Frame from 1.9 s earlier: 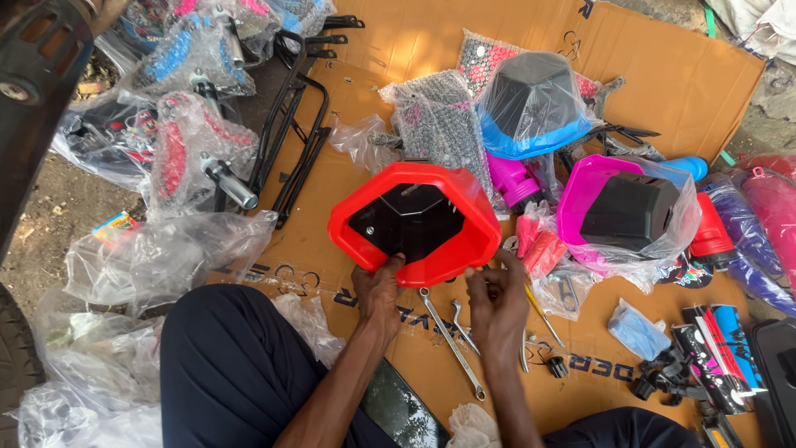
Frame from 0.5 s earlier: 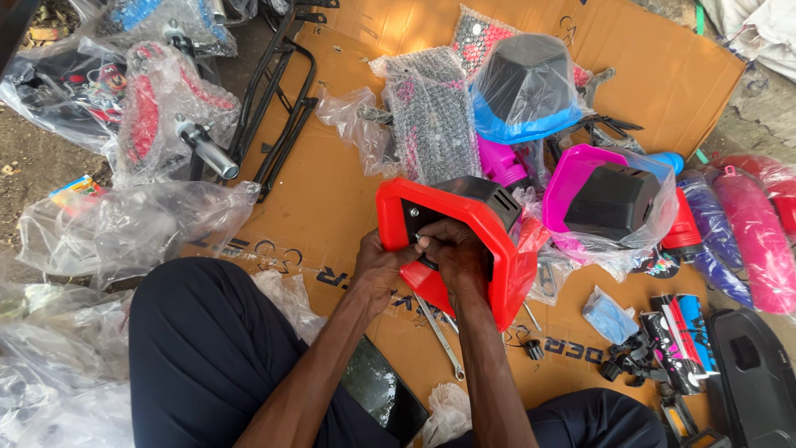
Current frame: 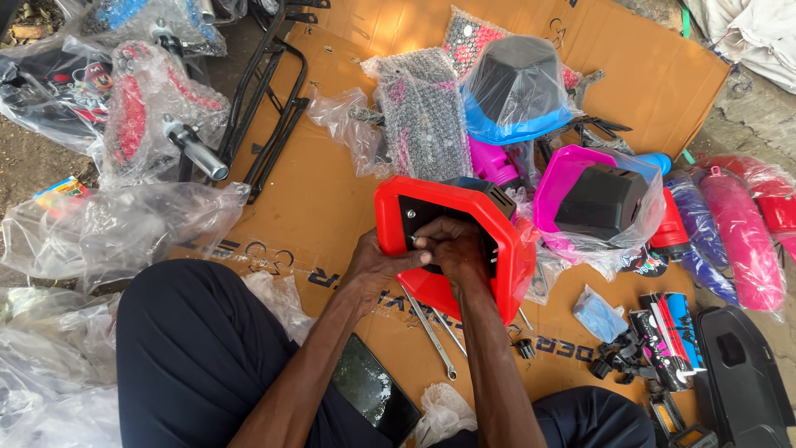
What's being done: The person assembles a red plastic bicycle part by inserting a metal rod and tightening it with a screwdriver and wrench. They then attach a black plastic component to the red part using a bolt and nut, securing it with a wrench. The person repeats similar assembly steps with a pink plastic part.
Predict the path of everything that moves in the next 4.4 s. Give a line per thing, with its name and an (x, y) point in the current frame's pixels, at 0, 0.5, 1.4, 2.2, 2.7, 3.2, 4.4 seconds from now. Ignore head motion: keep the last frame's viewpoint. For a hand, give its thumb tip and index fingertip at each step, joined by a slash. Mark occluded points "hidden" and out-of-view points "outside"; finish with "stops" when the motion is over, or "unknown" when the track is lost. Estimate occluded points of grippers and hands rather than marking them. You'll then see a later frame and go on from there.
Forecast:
red and black plastic basket: (455, 243) (447, 235) (420, 189) (427, 183) (378, 160) (359, 184) (354, 181)
black metal ring bracket: hidden hidden hidden hidden (447, 242) (439, 238) (404, 210)
small silver bolt: (415, 240) (412, 236) (404, 228) (402, 223) hidden hidden hidden
left hand: (426, 259)/(420, 237) (414, 241)/(410, 228) (376, 211)/(395, 226) (371, 203)/(378, 202) (385, 236)/(399, 202) (376, 170)/(381, 192) (376, 160)/(363, 217)
right hand: (423, 243)/(420, 237) (415, 238)/(410, 229) (451, 235)/(455, 227) (482, 203)/(499, 189) (484, 139)/(482, 140) (428, 259)/(450, 259) (423, 211)/(422, 201)

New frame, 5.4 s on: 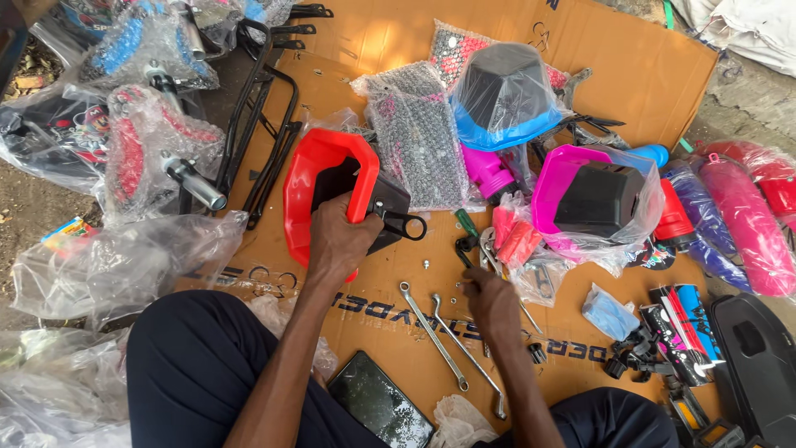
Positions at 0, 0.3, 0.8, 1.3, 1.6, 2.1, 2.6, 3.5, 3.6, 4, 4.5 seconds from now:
small silver nut: (460, 285) (438, 262) (384, 207) (386, 207) (387, 207) hidden hidden hidden hidden hidden (391, 206)
small silver nut: (453, 300) (453, 300) (453, 300) (453, 300) (453, 300) (453, 300) (453, 300) (453, 300) (453, 300) (453, 300) (463, 262)
left hand: (374, 217)/(369, 218) (375, 220)/(370, 221) (380, 222)/(371, 228) (382, 218)/(371, 228) (380, 221)/(365, 231) (381, 223)/(366, 230) (382, 223)/(374, 227) (383, 219)/(373, 227) (383, 223)/(376, 227) (393, 195)/(368, 231) (374, 180)/(373, 234)
right hand: (470, 283)/(468, 277) (458, 271)/(458, 264) (392, 216)/(391, 201) (386, 212)/(391, 203) (402, 227)/(395, 205) (394, 226)/(391, 203) (398, 222)/(393, 206) (402, 222)/(399, 209) (396, 220)/(398, 211) (466, 238)/(472, 239) (456, 278)/(458, 267)

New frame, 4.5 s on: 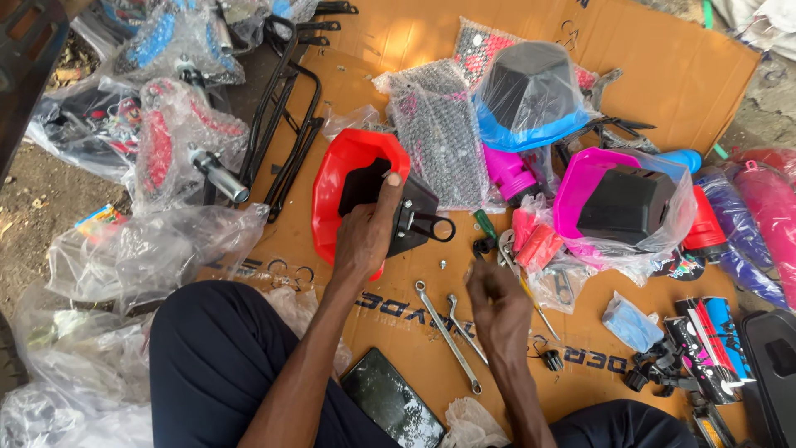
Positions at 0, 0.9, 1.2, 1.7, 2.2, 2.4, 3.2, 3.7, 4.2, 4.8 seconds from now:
red and black plastic basket: (371, 199) (366, 196) (368, 197) (365, 198) (367, 198) (365, 196) (370, 198) (370, 197) (371, 205) (390, 242)
black metal ring bracket: (429, 225) (408, 215) (413, 221) (416, 223) (411, 212) (409, 208) (412, 213) (420, 224) (428, 234) (441, 282)
straight silver ring wrench: (448, 337) (448, 337) (448, 337) (448, 337) (448, 337) (448, 337) (448, 337) (440, 329) (434, 323) (492, 251)
small silver nut: (408, 204) (406, 200) (407, 200) (408, 202) (409, 201) (406, 199) (409, 201) (410, 201) (409, 211) (429, 253)
small silver nut: (478, 264) (419, 248) (397, 242) (401, 234) hidden hidden hidden hidden (401, 240) (409, 278)
left hand: (392, 178)/(388, 232) (395, 175)/(386, 238) (394, 177)/(388, 240) (397, 177)/(387, 241) (396, 176)/(386, 240) (395, 175)/(389, 240) (398, 176)/(387, 241) (399, 178)/(396, 234) (398, 186)/(400, 209) (434, 224)/(390, 255)
right hand: (470, 280)/(473, 268) (402, 240)/(403, 228) (405, 245)/(405, 225) (412, 247)/(409, 229) (412, 238)/(406, 229) (406, 233)/(408, 229) (411, 240)/(408, 235) (403, 236)/(409, 225) (439, 339)/(445, 331) (499, 255)/(491, 240)

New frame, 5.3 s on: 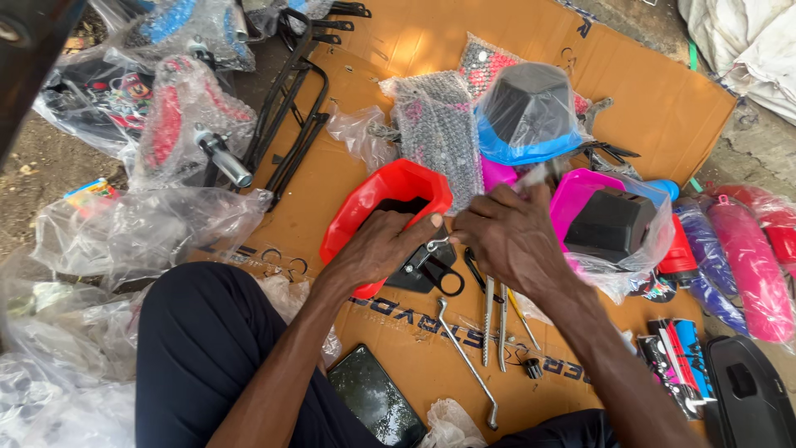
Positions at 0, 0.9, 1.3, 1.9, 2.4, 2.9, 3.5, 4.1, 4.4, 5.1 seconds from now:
straight silver ring wrench: (498, 207) (542, 282) (549, 248) (507, 206) (467, 251) (492, 177) (472, 233) (490, 166) (468, 242) (499, 192)
left hand: (438, 217)/(410, 252) (429, 206)/(399, 244) (430, 206)/(403, 242) (437, 207)/(412, 250) (438, 216)/(406, 246) (438, 220)/(409, 252) (438, 214)/(410, 243) (436, 218)/(430, 228) (429, 222)/(410, 238) (441, 229)/(419, 242)
right hand: (467, 242)/(465, 237) (572, 265)/(540, 254) (538, 263)/(534, 241) (479, 234)/(461, 231) (450, 249)/(453, 257) (476, 227)/(465, 219) (462, 237)/(463, 235) (474, 221)/(457, 216) (453, 238)/(455, 244) (472, 232)/(467, 227)

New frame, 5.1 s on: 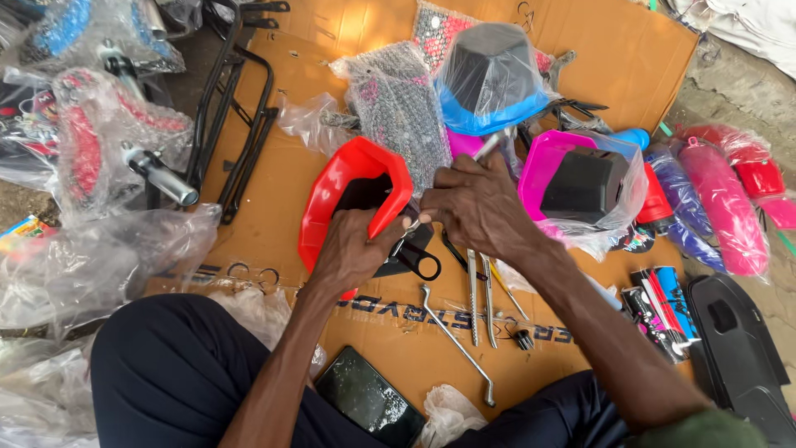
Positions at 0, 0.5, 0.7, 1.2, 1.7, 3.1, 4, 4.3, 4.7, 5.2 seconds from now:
red and black plastic basket: (362, 212) (358, 209) (358, 210) (358, 212) (350, 207) (381, 200) (372, 197) (371, 203) (373, 199) (363, 204)
black metal ring bracket: (417, 259) (415, 258) (416, 254) (414, 259) (405, 237) (425, 230) (423, 227) (415, 230) (419, 239) (413, 229)
straight silver ring wrench: (455, 179) (437, 249) (470, 194) (459, 191) (479, 215) (448, 259) (442, 257) (408, 296) (446, 254) (405, 299)
left hand: (406, 222)/(386, 238) (402, 218)/(377, 238) (410, 221)/(382, 242) (400, 216)/(382, 237) (378, 191)/(362, 232) (390, 205)/(381, 220) (384, 202)/(374, 227) (379, 205)/(375, 225) (384, 208)/(372, 227) (374, 205)/(368, 223)
right hand: (438, 221)/(432, 217) (417, 241)/(414, 241) (436, 222)/(432, 219) (424, 219)/(424, 217) (449, 213)/(449, 210) (422, 252)/(429, 253) (413, 248)/(416, 255) (402, 275)/(393, 290) (438, 244)/(430, 238) (399, 268)/(388, 295)

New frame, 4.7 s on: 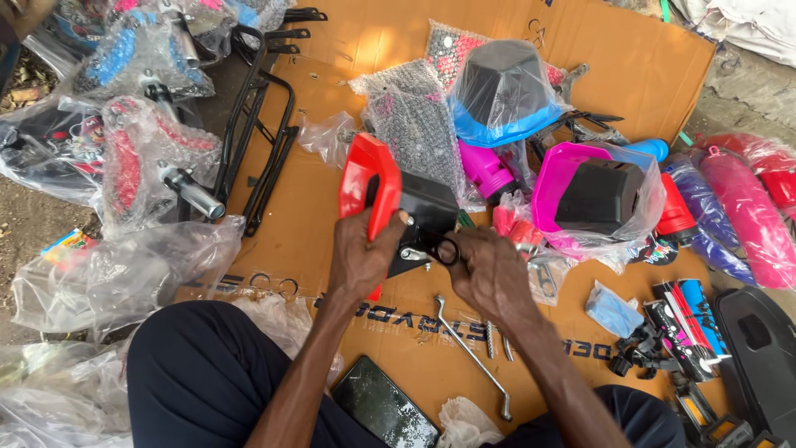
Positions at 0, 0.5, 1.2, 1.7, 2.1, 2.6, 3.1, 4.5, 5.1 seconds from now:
red and black plastic basket: (392, 208) (382, 212) (386, 202) (386, 200) (382, 196) (386, 193) (445, 195) (725, 241) (707, 215)
black metal ring bracket: (437, 246) (430, 237) (435, 246) (432, 244) (431, 236) (432, 227) hidden hidden (669, 261)
straight silver ring wrench: (463, 261) (423, 305) (461, 258) (451, 269) (424, 281) (417, 295) hidden (479, 286) (479, 286)
left hand: (402, 216)/(391, 235) (393, 214)/(387, 231) (413, 218)/(395, 244) (406, 216)/(381, 254) (401, 214)/(383, 253) (395, 208)/(395, 235) (445, 275)/(461, 248) (444, 240)/(423, 214) (442, 244)/(424, 223)
right hand: (455, 251)/(447, 245) (417, 275)/(406, 302) (446, 252)/(446, 252) (425, 254)/(437, 262) (419, 268)/(408, 281) (416, 266)/(402, 290) (468, 277)/(501, 246) (683, 266)/(671, 272) (676, 263)/(701, 276)

